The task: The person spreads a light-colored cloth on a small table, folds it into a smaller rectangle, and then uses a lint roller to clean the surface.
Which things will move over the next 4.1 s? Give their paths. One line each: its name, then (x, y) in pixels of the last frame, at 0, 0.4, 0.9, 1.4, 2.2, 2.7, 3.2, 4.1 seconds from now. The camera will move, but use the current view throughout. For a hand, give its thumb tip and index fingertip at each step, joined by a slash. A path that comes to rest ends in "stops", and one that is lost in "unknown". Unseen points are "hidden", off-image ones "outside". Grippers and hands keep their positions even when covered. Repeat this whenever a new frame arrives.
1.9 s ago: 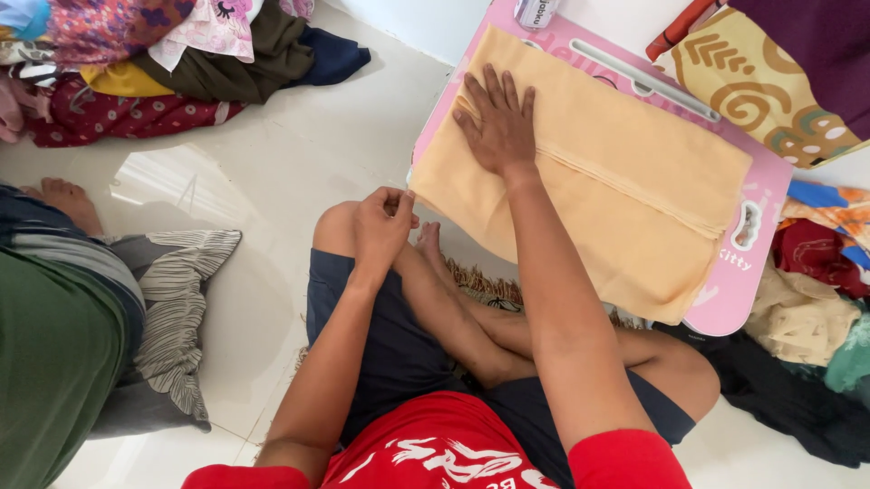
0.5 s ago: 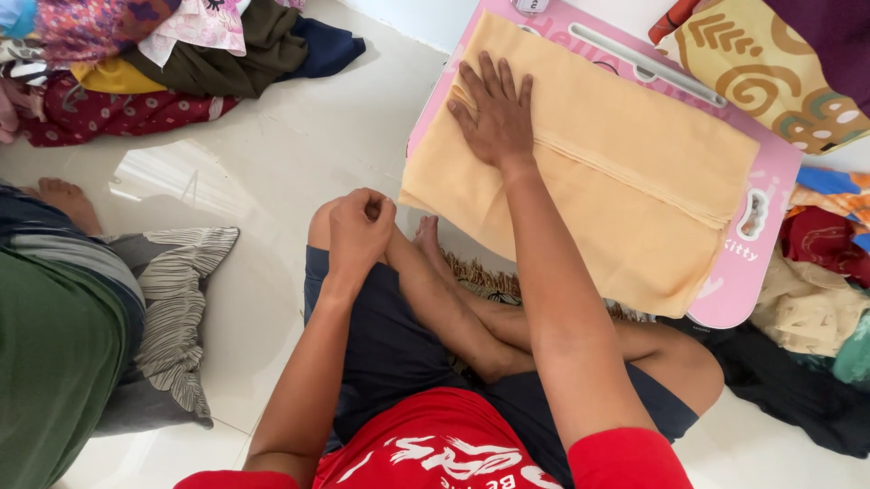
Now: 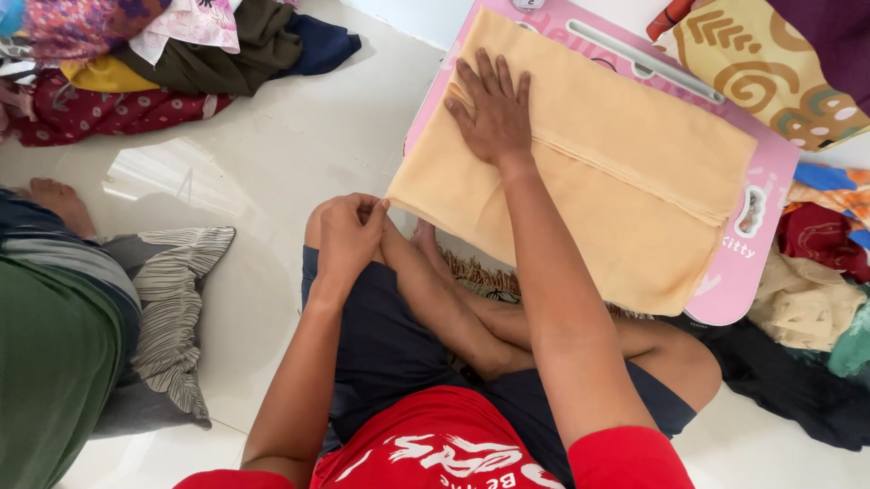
light peach cloth: (578, 160) (581, 157) (578, 157) (580, 157) (579, 158) (578, 164) (582, 167) (574, 197)
left hand: (381, 205)/(380, 211) (407, 204)/(399, 212) (383, 212)/(387, 220) (402, 205)/(403, 211) (385, 211)/(383, 218) (408, 199)/(410, 207) (408, 199)/(409, 210) (390, 215)/(379, 205)
right hand: (449, 101)/(463, 62) (449, 99)/(462, 60) (448, 98)/(462, 60) (449, 97)/(464, 59) (448, 99)/(463, 61) (452, 106)/(467, 68) (462, 105)/(483, 67) (672, 320)/(728, 328)

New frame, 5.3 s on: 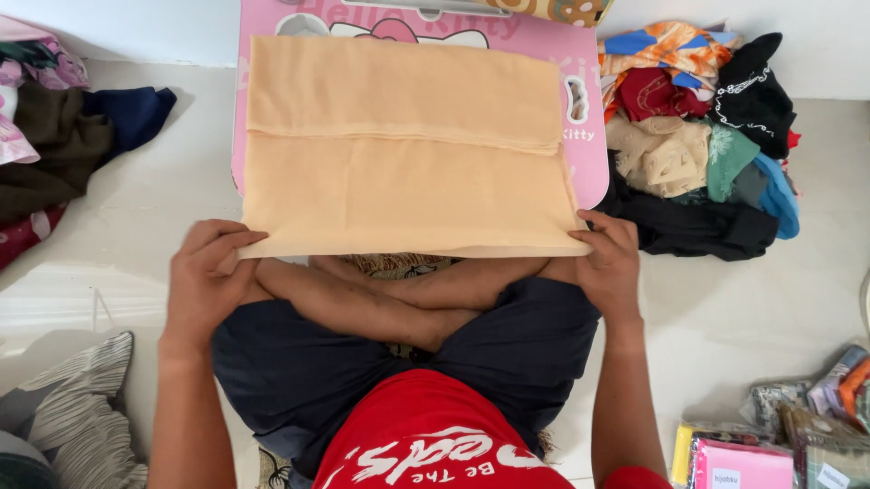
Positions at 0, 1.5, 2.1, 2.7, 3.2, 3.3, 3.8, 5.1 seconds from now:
light peach cloth: (408, 147) (403, 158) (404, 136) (401, 130) (400, 138) (398, 140) (400, 139) (408, 140)
left hand: (251, 262)/(261, 238) (241, 252)/(249, 244) (255, 151)/(267, 129) (251, 116)/(251, 113) (243, 118)/(245, 114) (241, 119)/(243, 115) (244, 110)/(245, 106) (270, 116)/(262, 103)
right hand: (582, 252)/(571, 234) (572, 271)/(569, 261) (442, 194)/(441, 170) (264, 204)/(259, 155) (404, 166)/(428, 150) (455, 163)/(475, 162) (539, 141)/(581, 117) (549, 121)/(565, 98)

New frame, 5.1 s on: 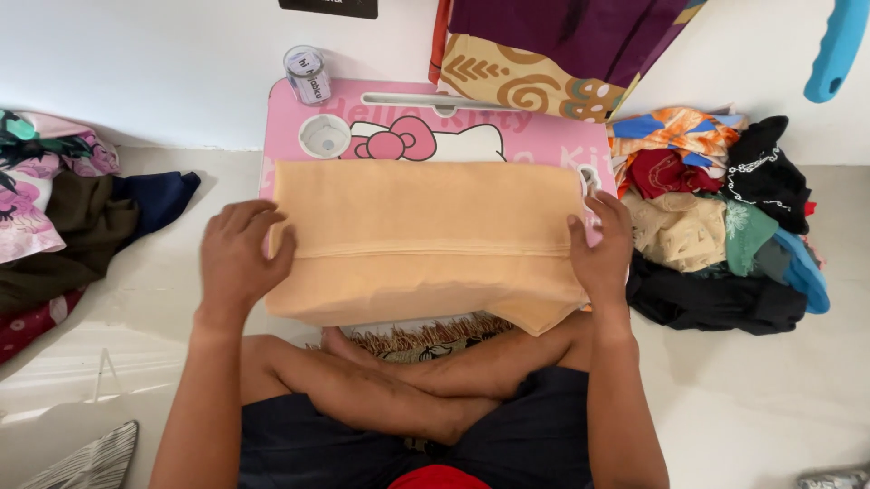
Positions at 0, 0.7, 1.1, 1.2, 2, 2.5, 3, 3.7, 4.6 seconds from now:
light peach cloth: (428, 244) (423, 217) (418, 221) (418, 217) (421, 247) (419, 249) (406, 224) (422, 215) (418, 233)
left hand: (296, 230)/(289, 218) (335, 157)/(319, 122) (283, 134)/(278, 125) (280, 128)/(275, 124) (262, 274)/(263, 261) (239, 187)/(233, 180) (282, 176)/(281, 149) (283, 214)/(286, 202) (265, 247)/(269, 235)
right hand: (565, 218)/(579, 198) (508, 155)/(512, 118) (550, 143)/(553, 125) (551, 137)/(553, 124) (592, 257)/(589, 247) (614, 197)/(622, 182) (551, 171)/(551, 147) (563, 205)/(556, 198) (572, 251)/(563, 240)

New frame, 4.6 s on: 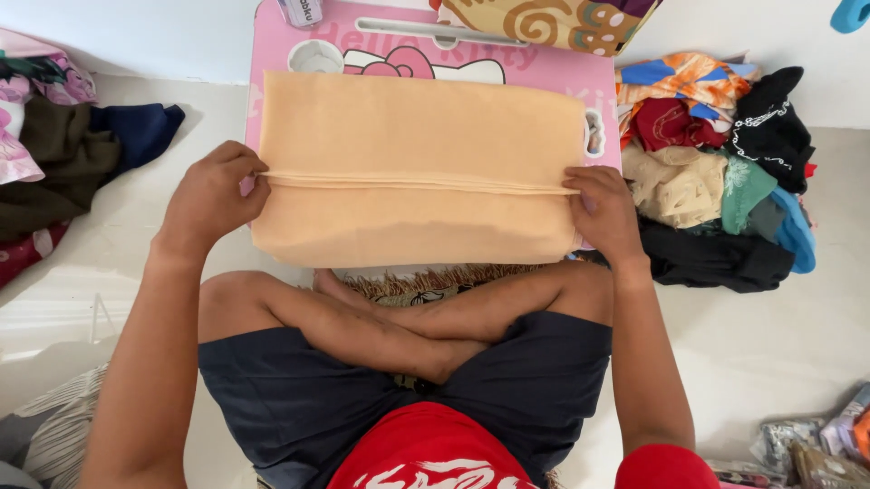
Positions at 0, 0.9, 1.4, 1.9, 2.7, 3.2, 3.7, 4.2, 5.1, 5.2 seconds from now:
light peach cloth: (419, 171) (422, 180) (420, 132) (418, 171) (421, 191) (420, 173) (418, 143) (425, 137) (417, 160) (418, 166)
left hand: (258, 179)/(261, 167) (261, 72)/(258, 65) (238, 16)/(222, 3) (240, 190)/(250, 179) (272, 214)/(275, 188) (297, 134)/(288, 95) (259, 71)/(257, 63) (260, 186)/(268, 179) (314, 142)/(285, 105) (301, 132)/(281, 100)
right hand: (576, 198)/(568, 186) (574, 108)/(576, 94) (613, 41)/(626, 30) (589, 203)/(593, 195) (563, 222)/(562, 206) (549, 150)/(544, 121) (576, 107)/(577, 94) (584, 198)/(578, 195) (518, 161)/(546, 123) (517, 162)/(546, 121)

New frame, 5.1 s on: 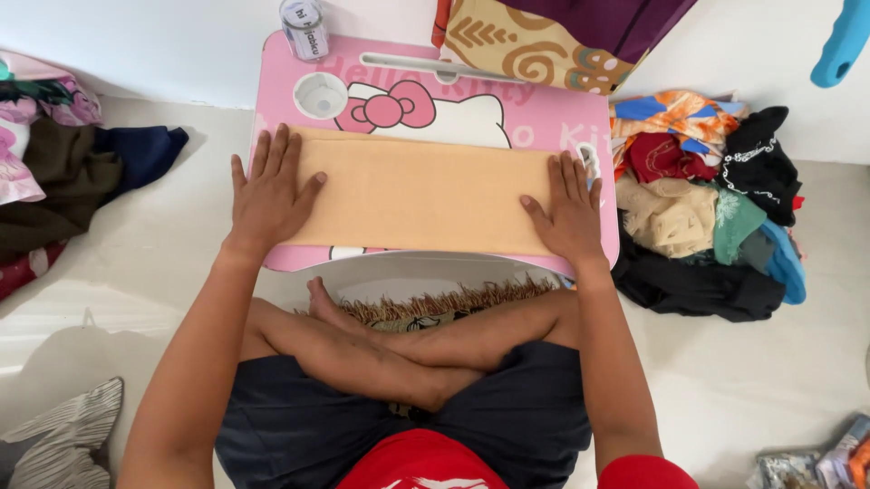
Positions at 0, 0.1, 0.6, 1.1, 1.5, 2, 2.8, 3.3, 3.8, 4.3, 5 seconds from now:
blue-handled lint roller: (844, 45) (844, 45) (844, 45) (844, 45) (844, 45) (844, 45) (844, 45) outside (398, 172) (577, 195) (332, 156)
left hand: (322, 179)/(295, 142) (309, 169)/(291, 137) (292, 165)/(285, 148) (284, 148)/(282, 125) (329, 177)/(316, 129) (346, 193)/(298, 141) (330, 190)/(286, 143) (316, 176)/(283, 137) (307, 182)/(267, 142) (305, 178)/(263, 140) (248, 167)/(249, 156)
right hand: (523, 200)/(551, 163) (522, 201)/(550, 162) (522, 201)/(550, 161) (522, 201)/(551, 163) (506, 202)/(538, 159) (524, 174)/(557, 144) outside/(863, 89) outside (432, 185)/(433, 162) (607, 211)/(610, 189) (362, 177)/(360, 155)

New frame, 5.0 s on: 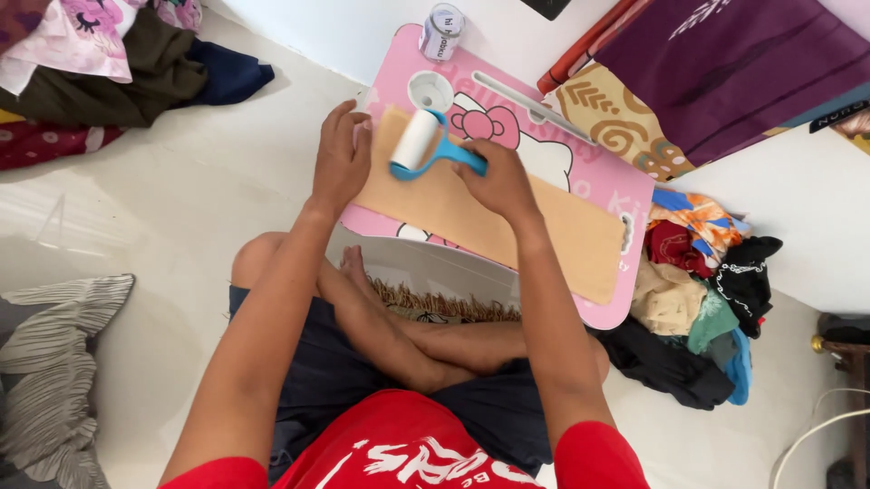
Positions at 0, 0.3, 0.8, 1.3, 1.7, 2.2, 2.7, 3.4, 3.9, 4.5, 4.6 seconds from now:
light peach cloth: (487, 208) (489, 208) (502, 212) (505, 217) (504, 220) (505, 219) (504, 220) (504, 217) (491, 210) stops
blue-handled lint roller: (435, 145) (476, 185) (487, 193) (487, 193) (487, 193) (487, 193) (487, 193) (487, 193) (487, 193) (469, 179) (458, 170)
left hand: (366, 127)/(367, 118) (396, 106)/(387, 107) (395, 100)/(391, 104) (395, 106)/(397, 104) (397, 122)/(401, 114) (396, 102)/(401, 101) (397, 118)/(404, 110) (398, 103)/(407, 95) (393, 89)/(401, 78) (358, 181)/(347, 154) (361, 187)/(346, 154)
right hand: (456, 172)/(460, 153) (492, 214)/(503, 189) (364, 222)/(376, 176) (367, 223)/(378, 178) (367, 224)/(378, 179) (367, 224)/(378, 178) (367, 224)/(378, 178) (368, 222)/(379, 177) (371, 222)/(385, 175) (491, 208)/(496, 185) (479, 198)/(484, 177)

